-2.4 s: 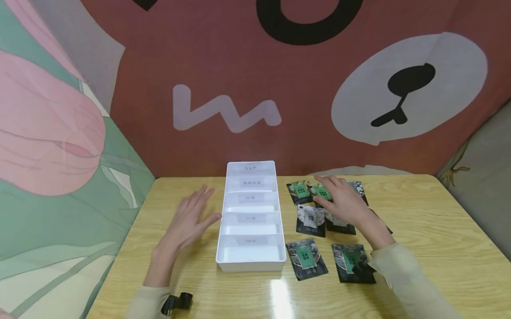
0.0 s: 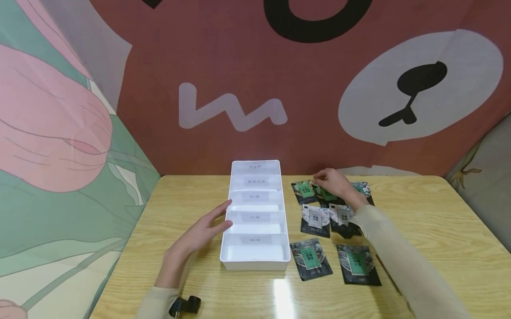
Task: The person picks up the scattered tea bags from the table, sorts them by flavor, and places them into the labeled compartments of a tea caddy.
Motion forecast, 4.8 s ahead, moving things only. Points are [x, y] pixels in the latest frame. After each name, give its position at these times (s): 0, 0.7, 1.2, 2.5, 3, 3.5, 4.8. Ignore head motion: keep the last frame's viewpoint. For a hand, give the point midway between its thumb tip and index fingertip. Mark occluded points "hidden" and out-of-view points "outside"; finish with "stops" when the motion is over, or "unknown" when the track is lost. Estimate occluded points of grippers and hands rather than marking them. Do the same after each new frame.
green and yellow tea bag: [305, 191] [304, 192] [303, 191] [303, 190] [301, 183] [300, 171] [275, 159]
right hand: [315, 179] [313, 185] [311, 180] [313, 179] [315, 174] [315, 165] [292, 154]

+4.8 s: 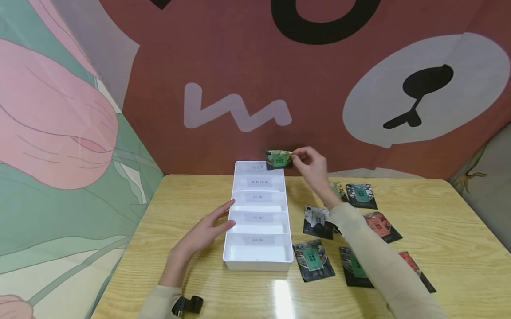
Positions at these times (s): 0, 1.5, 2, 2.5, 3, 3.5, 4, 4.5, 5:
green and yellow tea bag: [279, 159] [267, 171] stops
right hand: [295, 155] [282, 170] [279, 173] [277, 172] [281, 170] [298, 167] [314, 169] [330, 174] [339, 178]

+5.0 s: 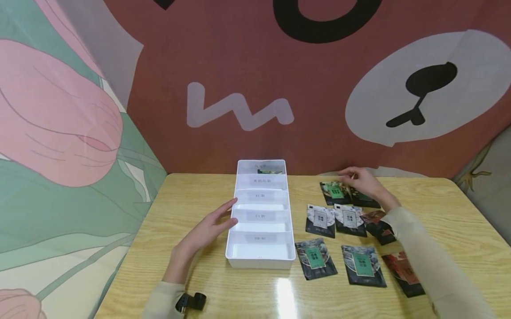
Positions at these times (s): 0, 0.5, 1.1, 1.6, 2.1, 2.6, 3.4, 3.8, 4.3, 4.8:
green and yellow tea bag: [335, 192] [335, 192] [335, 192] [334, 191] [334, 192] [334, 191] [330, 186] [322, 175] [318, 168] [311, 162]
right hand: [341, 177] [343, 181] [343, 184] [342, 187] [344, 186] [345, 184] [343, 176] [340, 170] [336, 162] [329, 155]

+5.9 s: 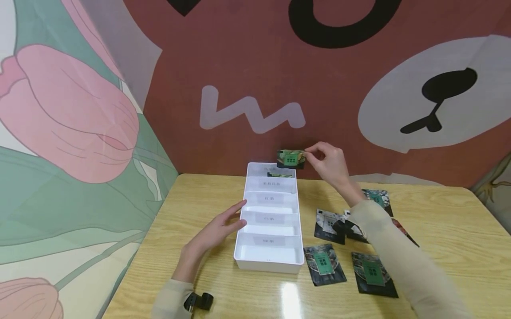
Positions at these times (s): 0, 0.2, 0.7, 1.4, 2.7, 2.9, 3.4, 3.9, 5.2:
green and yellow tea bag: [291, 159] [286, 160] [280, 169] [280, 174] stops
right hand: [308, 153] [302, 155] [295, 164] [294, 172] [318, 172] [327, 175] [353, 180] [362, 182] [389, 193]

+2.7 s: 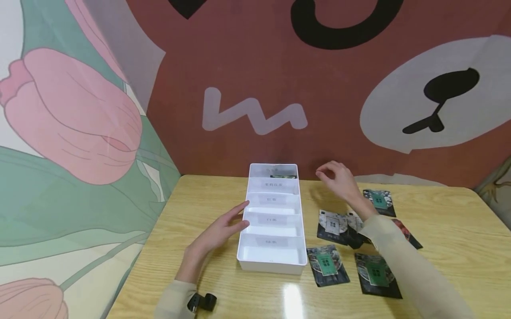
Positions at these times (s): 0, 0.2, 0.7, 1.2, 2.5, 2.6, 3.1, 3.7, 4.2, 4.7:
teal floral tea bag: [379, 202] [379, 202] [379, 202] [379, 202] [379, 202] [379, 202] [379, 203] [378, 197] [374, 193] [368, 188]
right hand: [320, 173] [330, 175] [356, 180] [365, 183] [392, 194] [391, 194] [393, 195] [394, 188] [391, 184] [386, 178]

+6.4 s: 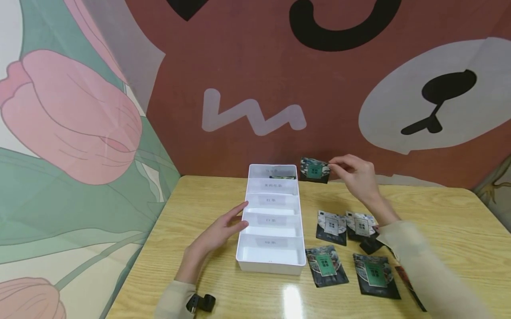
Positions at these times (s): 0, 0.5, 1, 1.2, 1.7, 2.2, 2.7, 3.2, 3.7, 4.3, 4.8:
teal floral tea bag: [315, 170] [297, 171] [286, 174] [284, 177] [280, 185] [280, 190] [283, 191] stops
right hand: [332, 165] [315, 166] [302, 168] [298, 172] [294, 182] [294, 187] [297, 192] [315, 194] [342, 199] [367, 208] [388, 218]

